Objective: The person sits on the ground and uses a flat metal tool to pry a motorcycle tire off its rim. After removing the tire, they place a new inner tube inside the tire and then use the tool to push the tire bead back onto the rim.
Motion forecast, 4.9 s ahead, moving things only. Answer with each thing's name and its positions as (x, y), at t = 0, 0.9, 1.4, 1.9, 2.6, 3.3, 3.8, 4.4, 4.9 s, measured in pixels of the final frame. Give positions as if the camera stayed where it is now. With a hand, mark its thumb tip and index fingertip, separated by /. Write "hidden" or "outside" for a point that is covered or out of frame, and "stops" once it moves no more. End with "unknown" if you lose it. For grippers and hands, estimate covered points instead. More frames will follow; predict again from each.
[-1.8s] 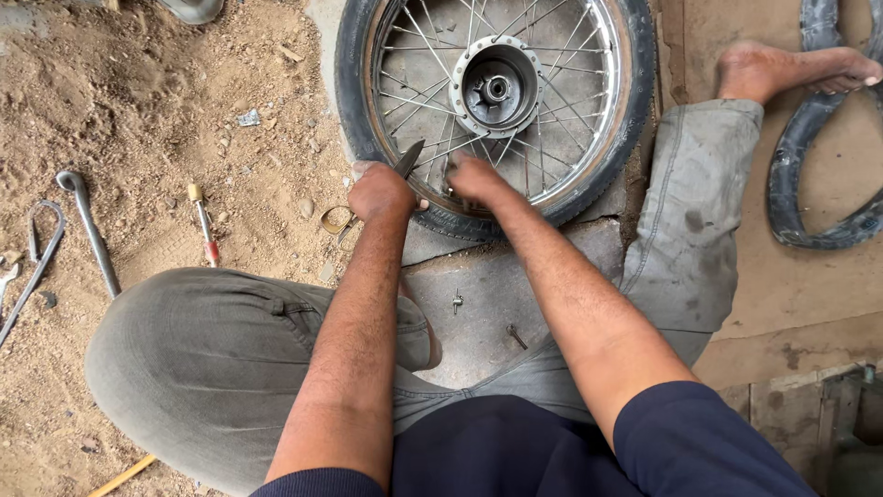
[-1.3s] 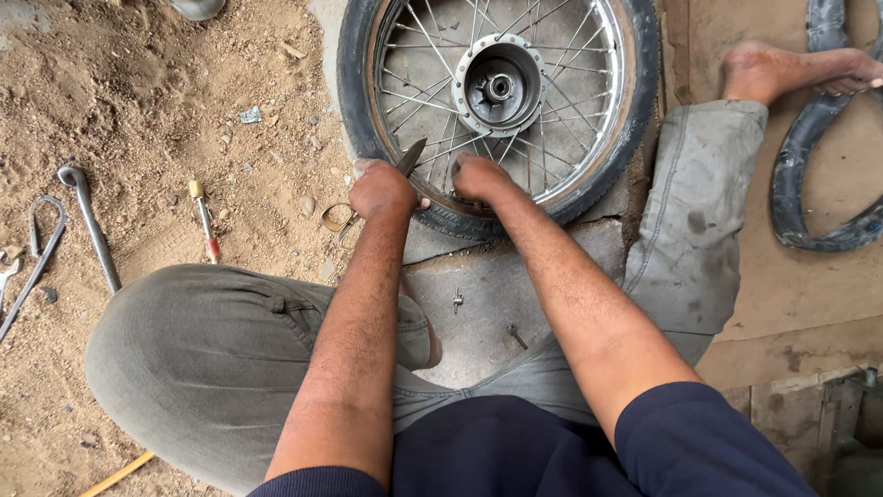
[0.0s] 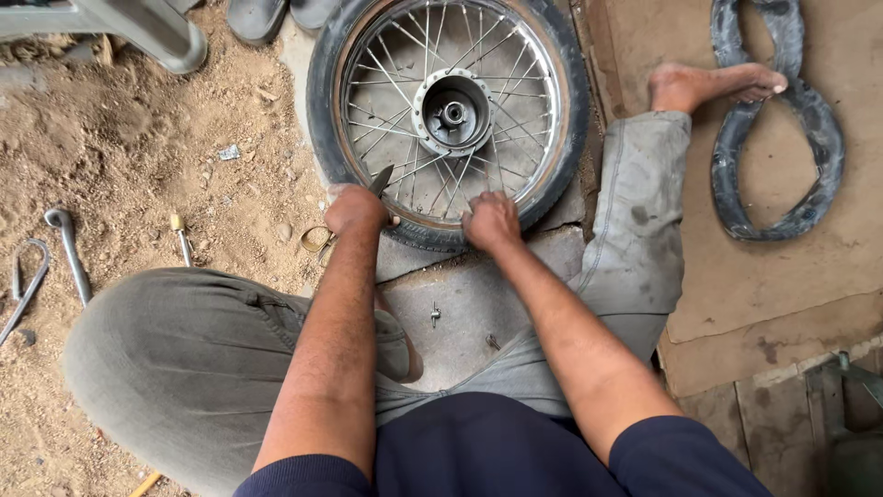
large scissors with brass handles: (357, 208) (348, 194) (425, 196) (440, 245) (439, 258) (440, 251) (434, 242) (429, 230) (449, 245)
left hand: (393, 221)/(346, 200) (369, 164)/(346, 166) (434, 187)/(416, 188) (433, 203)/(434, 209) (427, 184)/(420, 187) (424, 164)/(424, 175) (409, 155)/(420, 160) (401, 149)/(414, 156) (403, 170)/(392, 170)
right hand: (466, 215)/(473, 206) (436, 244)/(435, 229) (449, 255)/(455, 238) (447, 271)/(440, 261) (439, 290)/(439, 285) (444, 292)/(441, 293) (452, 290)/(434, 297) (451, 277)/(435, 280) (456, 268)/(442, 272)

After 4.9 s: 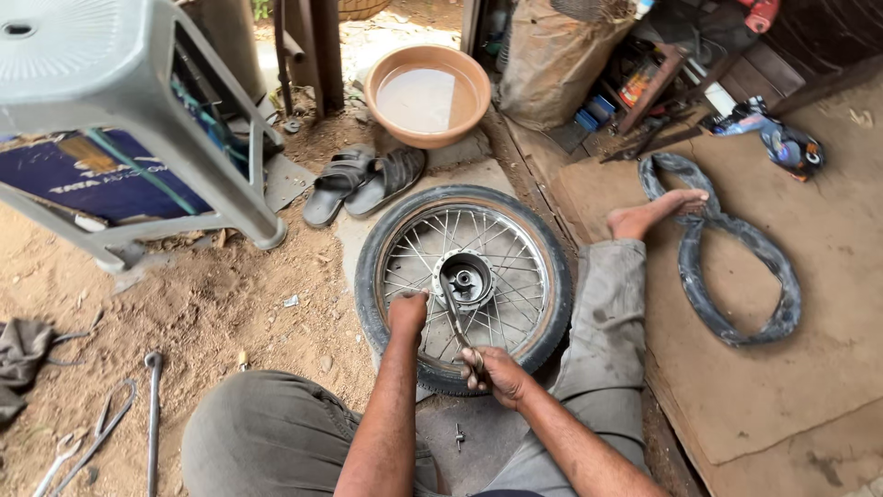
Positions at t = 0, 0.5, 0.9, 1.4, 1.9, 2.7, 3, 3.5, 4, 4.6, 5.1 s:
large scissors with brass handles: (459, 331) (449, 114) (452, 134) (466, 247) (489, 209) (486, 248) (490, 253) (520, 211) (511, 216) (509, 228) (533, 212)
spoked motorcycle wheel with tire: (464, 284) (467, 285) (469, 291) (474, 272) (474, 271) (474, 272) (474, 272) (479, 275) stops
left hand: (426, 293)/(419, 297) (408, 321)/(372, 314) (405, 315)/(385, 316) (389, 296)/(357, 299) (397, 293)/(368, 283) unknown
right hand: (466, 347)/(456, 356) (453, 126)/(450, 139) (460, 152)/(457, 165) (471, 323)/(475, 324) (477, 310)/(482, 308) (472, 335)/(476, 335) (473, 334)/(478, 339) (486, 305)/(502, 315) (470, 316)/(490, 327) (464, 331)/(484, 336) (507, 300)/(513, 308)

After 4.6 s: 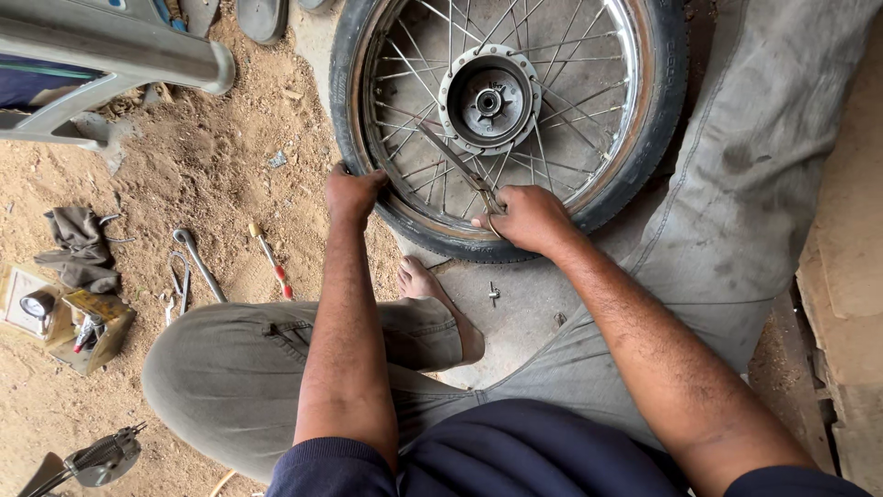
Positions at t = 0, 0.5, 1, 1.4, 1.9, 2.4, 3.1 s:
large scissors with brass handles: (479, 185) (539, 116) (573, 87) stops
left hand: (383, 174)/(353, 165) (400, 184)/(364, 181) (394, 209)/(373, 189) (407, 197)/(415, 186) (422, 246)/(432, 211) (434, 246)/(429, 228) (438, 253)/(435, 230)
right hand: (471, 224)/(504, 215) (536, 148)/(548, 156) (532, 154)/(538, 133) (432, 242)/(444, 209) (452, 256)/(463, 221) (457, 260)/(467, 227) (457, 267)/(465, 246)

